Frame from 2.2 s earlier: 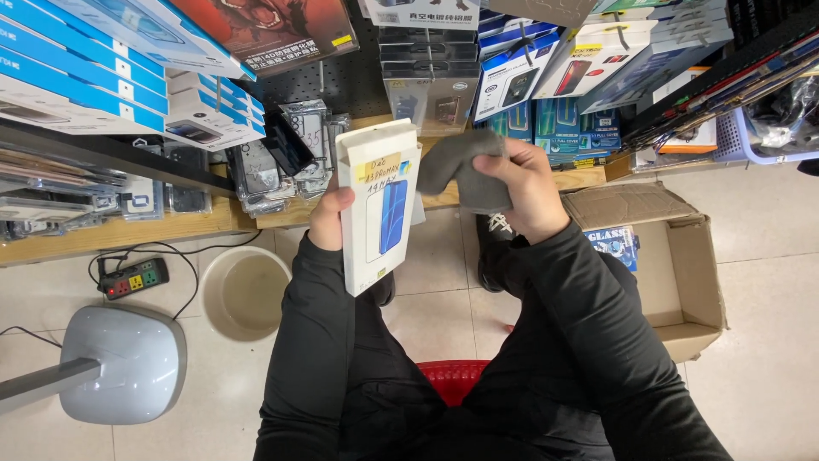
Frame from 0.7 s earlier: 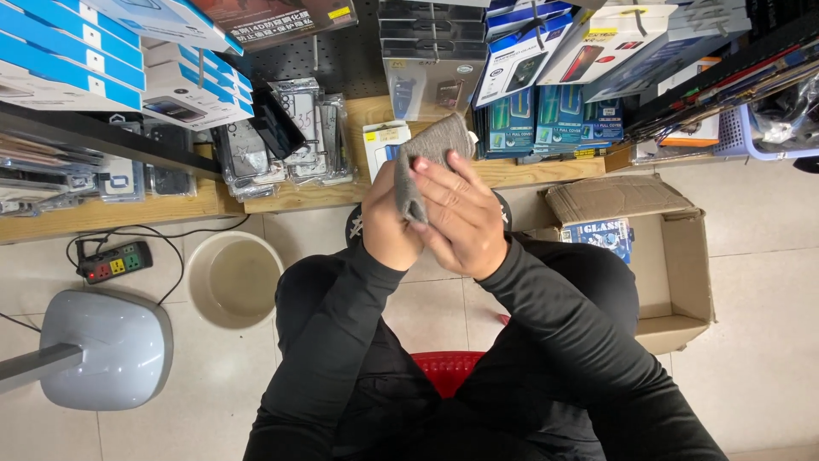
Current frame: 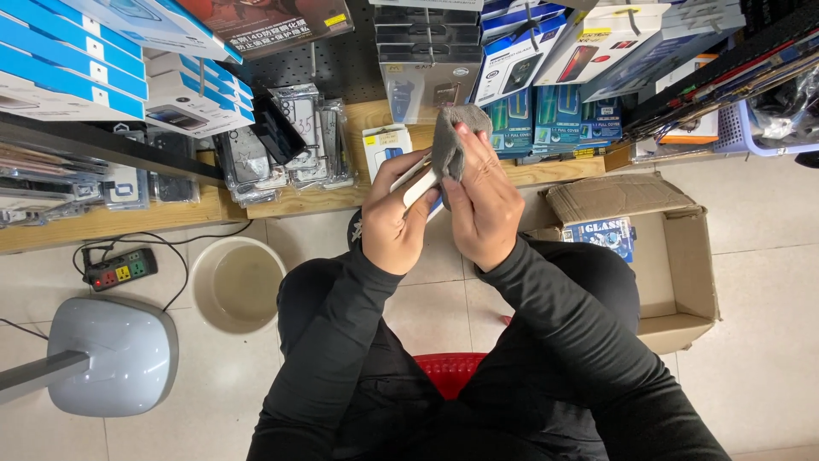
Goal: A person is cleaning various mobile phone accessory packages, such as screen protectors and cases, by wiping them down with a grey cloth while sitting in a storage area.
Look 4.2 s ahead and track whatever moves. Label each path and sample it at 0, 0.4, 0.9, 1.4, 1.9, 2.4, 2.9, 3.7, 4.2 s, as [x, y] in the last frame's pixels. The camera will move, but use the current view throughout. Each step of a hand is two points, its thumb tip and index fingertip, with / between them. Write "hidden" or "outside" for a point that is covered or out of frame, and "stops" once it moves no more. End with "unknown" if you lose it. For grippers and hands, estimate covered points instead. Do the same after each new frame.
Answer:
white screen protector packages: [417, 183] [412, 169] [385, 156] [424, 173] [418, 189] [429, 180] [427, 164] [405, 154] [423, 168]
grey cleaning cloth: [452, 141] [484, 138] [501, 126] [462, 152] [448, 160] [496, 146] [477, 147] [414, 215] [482, 155]
left hand: [433, 185]/[438, 161] [408, 166]/[404, 140] [385, 155]/[375, 127] [431, 185]/[437, 153] [426, 189]/[437, 161] [424, 176]/[428, 146] [427, 179]/[442, 162] [407, 172]/[413, 159] [428, 177]/[422, 170]
right hand: [451, 171]/[450, 139] [526, 131]/[512, 130] [496, 157]/[502, 121] [450, 174]/[445, 111] [446, 198]/[430, 141] [485, 171]/[470, 138] [484, 163]/[467, 139] [418, 250]/[401, 202] [486, 162]/[471, 127]

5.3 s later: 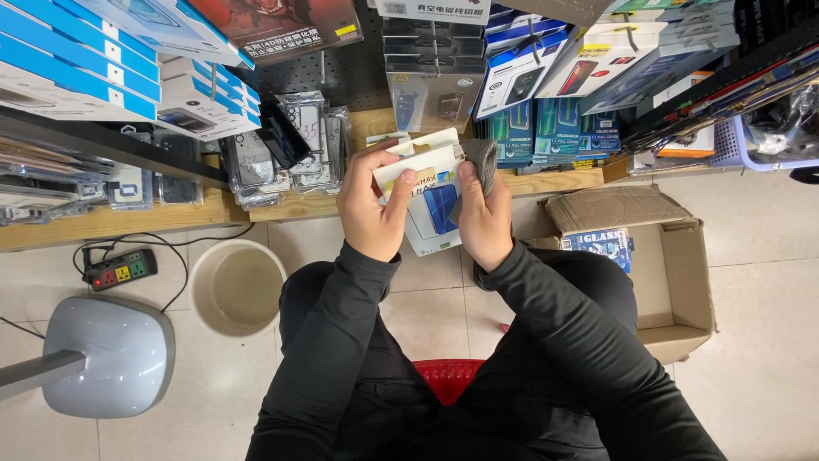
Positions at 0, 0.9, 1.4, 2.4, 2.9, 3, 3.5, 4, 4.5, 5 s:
white screen protector packages: [425, 195] [413, 200] [428, 168] [424, 182] [431, 194] [427, 204] [449, 172] [434, 177] [431, 205] [404, 208]
grey cleaning cloth: [479, 164] [460, 175] [481, 158] [459, 189] [494, 151] [447, 172] [436, 202] [487, 144] [447, 138] [417, 180]
left hand: [408, 170]/[395, 160] [413, 175]/[398, 167] [436, 187]/[429, 152] [424, 187]/[427, 164] [435, 188]/[423, 149] [438, 195]/[431, 152] [428, 202]/[436, 164] [428, 198]/[424, 161] [419, 196]/[416, 131] [367, 158]/[407, 146]
right hand: [473, 162]/[454, 180] [454, 174]/[439, 191] [496, 151]/[470, 141] [454, 219]/[437, 177] [501, 175]/[478, 162] [458, 202]/[438, 173] [436, 231]/[424, 208] [499, 150]/[480, 167] [452, 183]/[451, 122] [395, 253]/[376, 195]

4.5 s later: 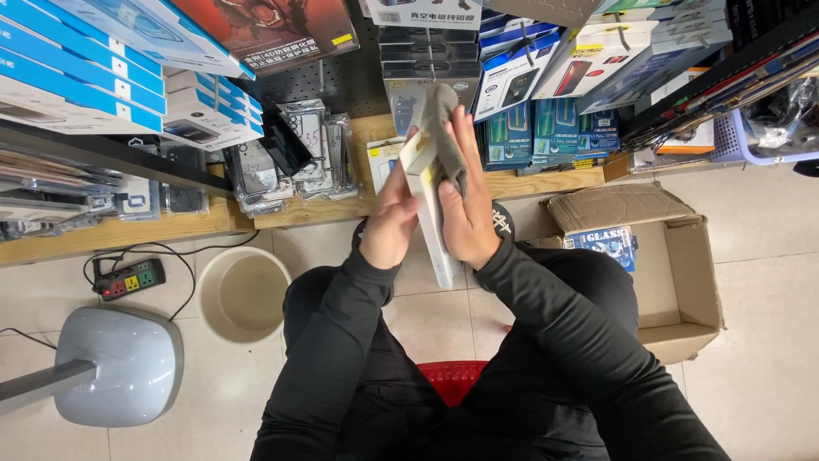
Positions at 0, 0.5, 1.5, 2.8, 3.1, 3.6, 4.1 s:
white screen protector packages: [429, 205] [404, 209] [432, 224] [385, 186] [428, 235] [421, 225] [361, 169]
grey cleaning cloth: [442, 138] [414, 180] [455, 146] [396, 244] [442, 166] [440, 149] [383, 237]
left hand: [416, 196]/[413, 134] [366, 162]/[405, 148] [423, 182]/[436, 146] [360, 149]/[356, 123] [422, 183]/[410, 131] [397, 173]/[423, 157] [311, 124]/[364, 100]
right hand: [448, 183]/[446, 123] [395, 253]/[374, 197] [461, 180]/[449, 124] [418, 294]/[379, 257] [457, 218]/[426, 172] [449, 205]/[432, 135] [383, 299]/[352, 241]

